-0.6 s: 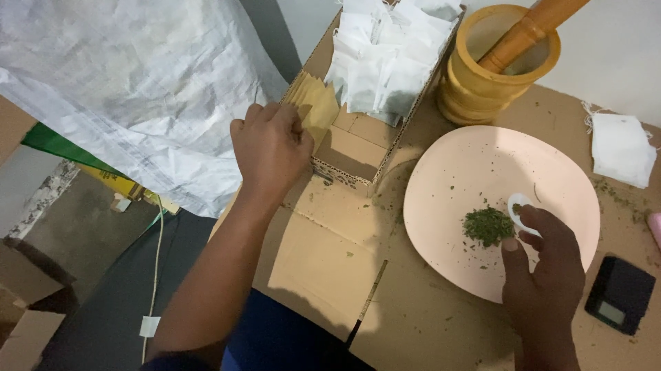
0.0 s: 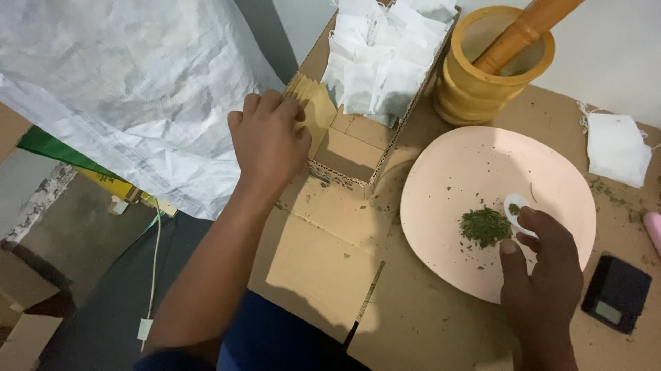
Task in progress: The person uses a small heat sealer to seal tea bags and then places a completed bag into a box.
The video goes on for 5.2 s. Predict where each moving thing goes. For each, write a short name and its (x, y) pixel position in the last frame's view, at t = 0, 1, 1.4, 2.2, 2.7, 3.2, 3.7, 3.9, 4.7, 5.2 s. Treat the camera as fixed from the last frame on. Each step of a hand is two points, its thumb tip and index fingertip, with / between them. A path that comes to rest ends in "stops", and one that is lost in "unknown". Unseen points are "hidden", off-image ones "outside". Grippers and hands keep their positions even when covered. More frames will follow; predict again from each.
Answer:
left hand: (290, 132)/(295, 122) (344, 68)/(357, 68) (389, 73)/(402, 56) (370, 61)/(381, 66) (388, 23)/(404, 28) unknown
right hand: (511, 242)/(527, 212) (525, 240)/(539, 214) (522, 239)/(537, 216) (527, 241)/(541, 217) (539, 244)/(554, 218) (545, 245)/(560, 218) (517, 248)/(555, 216) (515, 245)/(546, 215) (523, 246)/(546, 221) (528, 244)/(549, 217)

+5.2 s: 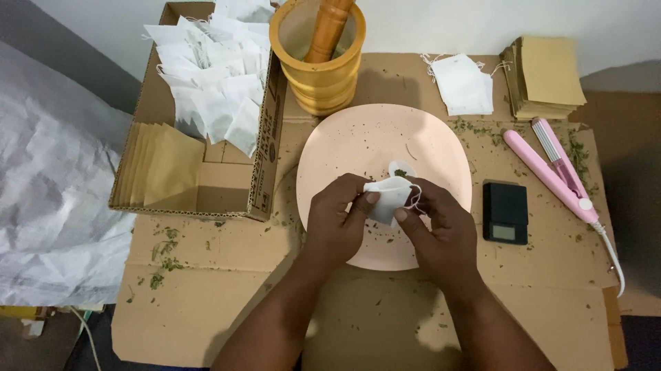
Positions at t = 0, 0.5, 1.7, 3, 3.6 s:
white filled tea bag with string: (387, 199) (383, 199) (377, 192) (370, 184) (379, 191)
left hand: (373, 189)/(376, 192) (362, 189)/(373, 183) (367, 184)/(379, 180) (381, 191)/(369, 172) (378, 191)/(374, 182)
right hand: (401, 210)/(409, 178) (402, 209)/(411, 179) (398, 211)/(407, 181) (447, 191)/(451, 172) (535, 218)/(528, 203)

